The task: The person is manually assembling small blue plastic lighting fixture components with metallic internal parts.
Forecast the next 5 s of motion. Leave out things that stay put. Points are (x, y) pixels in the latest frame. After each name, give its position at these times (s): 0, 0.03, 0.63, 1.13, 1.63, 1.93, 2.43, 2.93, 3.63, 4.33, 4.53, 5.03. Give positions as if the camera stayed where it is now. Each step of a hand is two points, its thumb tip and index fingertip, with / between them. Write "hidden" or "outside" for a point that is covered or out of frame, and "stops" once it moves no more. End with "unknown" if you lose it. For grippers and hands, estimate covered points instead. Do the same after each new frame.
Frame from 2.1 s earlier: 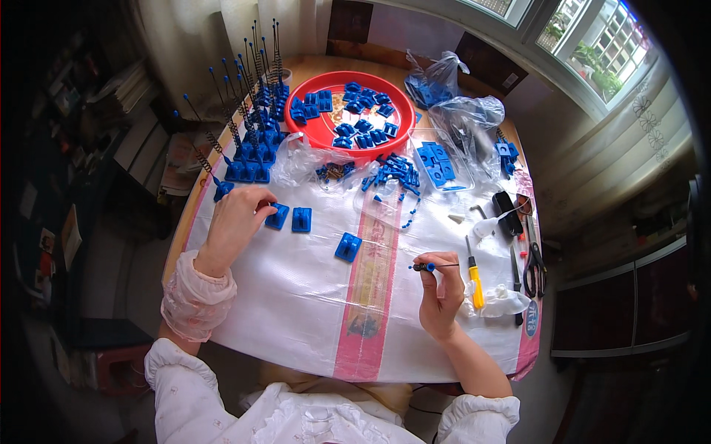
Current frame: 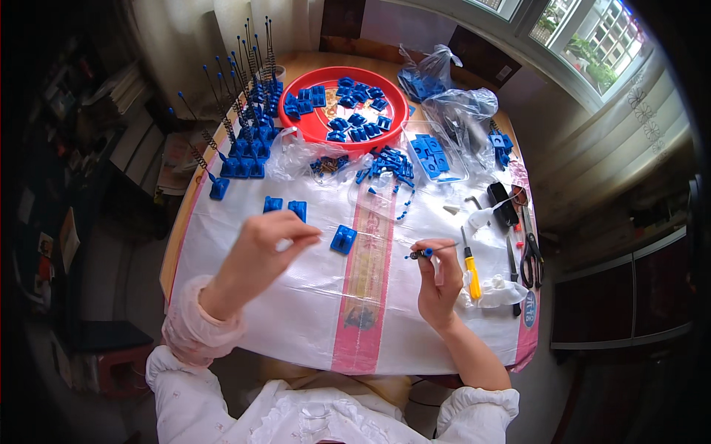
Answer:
black coiled antenna rod with blue tip: (422, 254) (425, 252) (431, 255) (421, 258) (396, 286) (410, 278) (434, 240) (451, 230) (433, 186) (408, 206) stops
left hand: (313, 242)/(316, 231) (323, 249)/(327, 238) (385, 270)/(398, 265) (383, 290)/(393, 284) (348, 244)/(378, 226) (362, 250)/(381, 238) (383, 263)/(386, 255) (369, 250)/(368, 236) (345, 253)/(349, 226) (350, 247)/(355, 237) stops
right hand: (419, 256)/(419, 247) (422, 253)/(423, 244) (428, 256)/(431, 248) (420, 260)/(424, 241) (396, 280)/(397, 254) (407, 270)/(400, 254) (407, 256)/(400, 243) (431, 240)/(421, 235) (403, 204)/(396, 194) (378, 220)/(377, 214) stops

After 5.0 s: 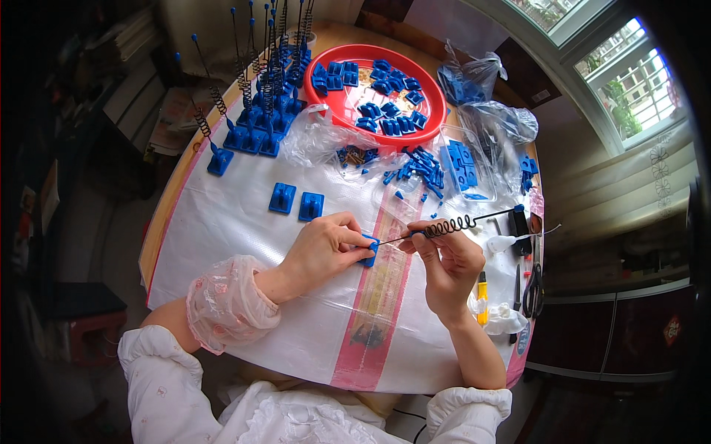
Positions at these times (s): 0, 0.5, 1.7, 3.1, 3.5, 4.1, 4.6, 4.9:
black coiled antenna rod with blue tip: (447, 228) (446, 231) (438, 233) (409, 229) (408, 223) stops
right hand: (413, 237)/(411, 228) (411, 237)/(411, 229) (405, 240)/(406, 234) (390, 238)/(388, 230) stops

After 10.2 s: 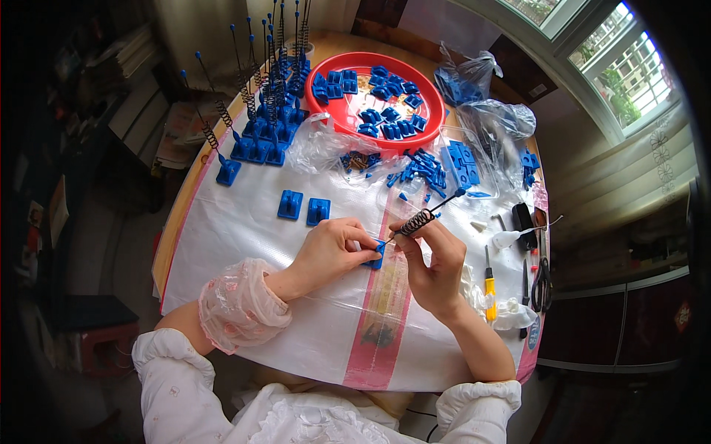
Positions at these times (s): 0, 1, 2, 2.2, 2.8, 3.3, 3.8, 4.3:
black coiled antenna rod with blue tip: (417, 222) (422, 221) (411, 224) (427, 226) (439, 210) (438, 205) (438, 204) (440, 212)
left hand: (375, 256)/(376, 249) (377, 257)/(377, 248) (374, 256)/(376, 249) (376, 256)/(377, 249) (376, 257)/(378, 248) (375, 257)/(379, 246) (373, 262)/(378, 241) (439, 225)/(452, 197)
right hand: (398, 237)/(396, 228) (400, 236)/(400, 228) (390, 240)/(388, 232) (388, 247)/(389, 240) (397, 241)/(395, 230) (396, 242)/(395, 229) (398, 242)/(396, 230) (391, 250)/(393, 242)

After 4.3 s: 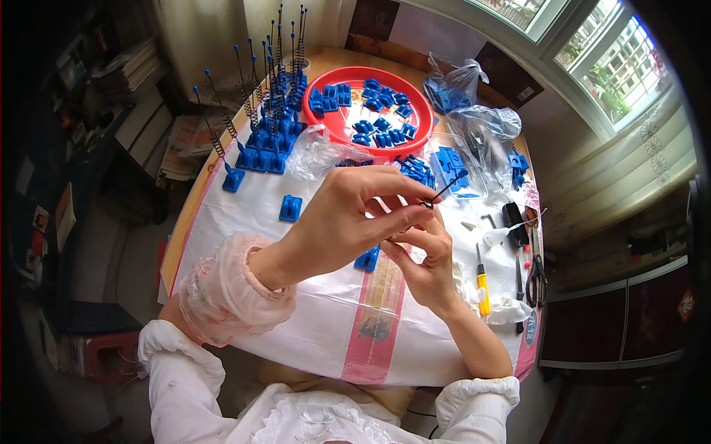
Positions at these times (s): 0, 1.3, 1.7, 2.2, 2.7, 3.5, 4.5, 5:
black coiled antenna rod with blue tip: (423, 208) (414, 221) (414, 221) (405, 225) (401, 226) (394, 221) stops
left hand: (420, 216)/(431, 191) (366, 269)/(370, 246) (366, 269)/(370, 246) (365, 270)/(371, 247) (366, 270)/(368, 246) (378, 244)/(386, 200) (390, 238)/(397, 227) (387, 234)/(398, 229)

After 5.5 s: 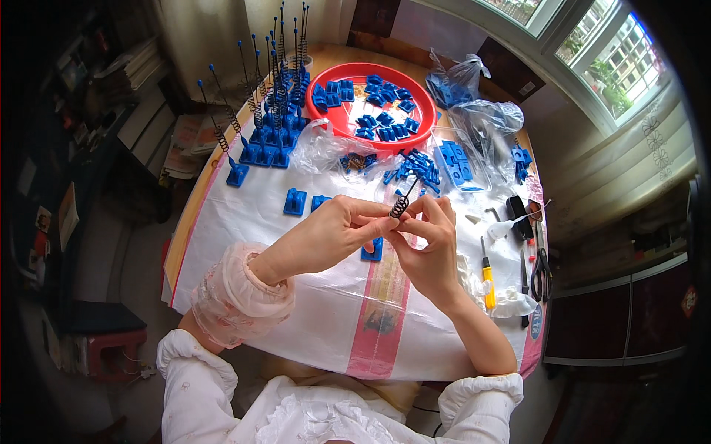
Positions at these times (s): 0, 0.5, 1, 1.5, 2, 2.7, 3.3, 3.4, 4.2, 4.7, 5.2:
crumpled white tissue: (469, 281) (469, 281) (469, 281) (469, 281) (469, 281) (446, 272) (435, 279) (430, 276) (406, 246) stops
right hand: (383, 231)/(388, 224) (481, 181)/(464, 202) (504, 178)/(491, 191) (509, 177)/(498, 189) (471, 272)/(473, 260) (443, 262)/(444, 255) (417, 247)/(414, 236) (414, 248)/(412, 236) (385, 241)/(399, 239) stops

